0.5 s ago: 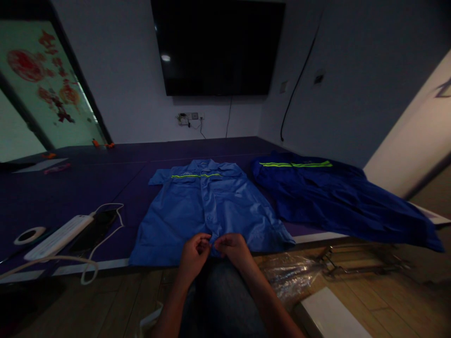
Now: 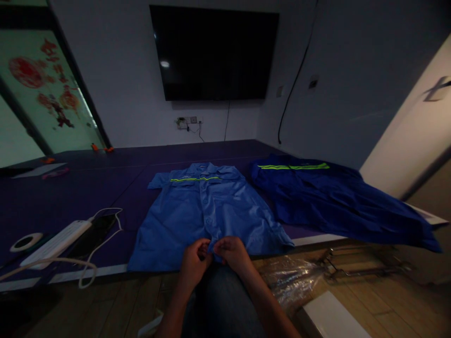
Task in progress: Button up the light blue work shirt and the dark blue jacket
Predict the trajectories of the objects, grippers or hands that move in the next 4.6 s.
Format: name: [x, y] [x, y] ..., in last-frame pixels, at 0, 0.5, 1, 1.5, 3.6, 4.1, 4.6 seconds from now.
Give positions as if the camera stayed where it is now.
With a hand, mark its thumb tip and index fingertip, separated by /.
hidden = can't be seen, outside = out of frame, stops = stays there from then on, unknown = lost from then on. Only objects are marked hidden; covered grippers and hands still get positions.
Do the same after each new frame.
light blue work shirt: [207, 208] [207, 208] [207, 206] [204, 198] [397, 149] [345, 180] [323, 193]
left hand: [210, 256]/[211, 243] [212, 253]/[210, 241] [189, 179]/[186, 174] [180, 179]/[176, 172] [322, 109]/[333, 102] [274, 187]/[269, 179] [294, 214]/[292, 214]
right hand: [215, 250]/[214, 251] [218, 243]/[216, 247] [231, 183]/[232, 180] [232, 172]/[236, 167] unknown

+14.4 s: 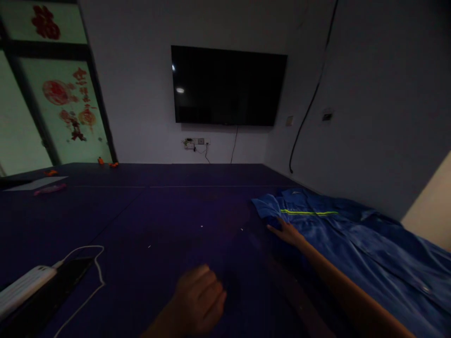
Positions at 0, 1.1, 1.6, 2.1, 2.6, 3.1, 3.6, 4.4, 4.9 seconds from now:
light blue work shirt: [359, 249] hidden hidden [207, 254] [207, 254] [207, 254] [207, 254] [206, 240] [207, 245]
dark blue jacket: [289, 246] hidden [153, 226] [142, 225] [278, 212] [280, 231] [269, 230] stops
left hand: [217, 285]/[221, 285] [189, 229]/[190, 240] [160, 228]/[160, 229] [141, 236]/[141, 238] [156, 261]/[147, 242] [134, 295]/[142, 277] [178, 231]/[179, 225] [203, 208]/[201, 210] [203, 209]/[204, 209]

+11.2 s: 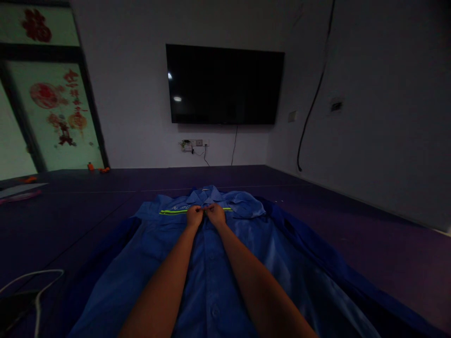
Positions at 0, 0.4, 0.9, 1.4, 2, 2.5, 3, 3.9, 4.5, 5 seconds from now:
right hand: [207, 209]/[206, 210] [207, 209]/[207, 210] [208, 208]/[207, 210] [209, 210]/[207, 209] [209, 212]/[206, 211] [208, 211]/[205, 211] [209, 211]/[206, 211] [208, 211]/[206, 211] [208, 211]/[207, 211] [210, 213]/[209, 200]

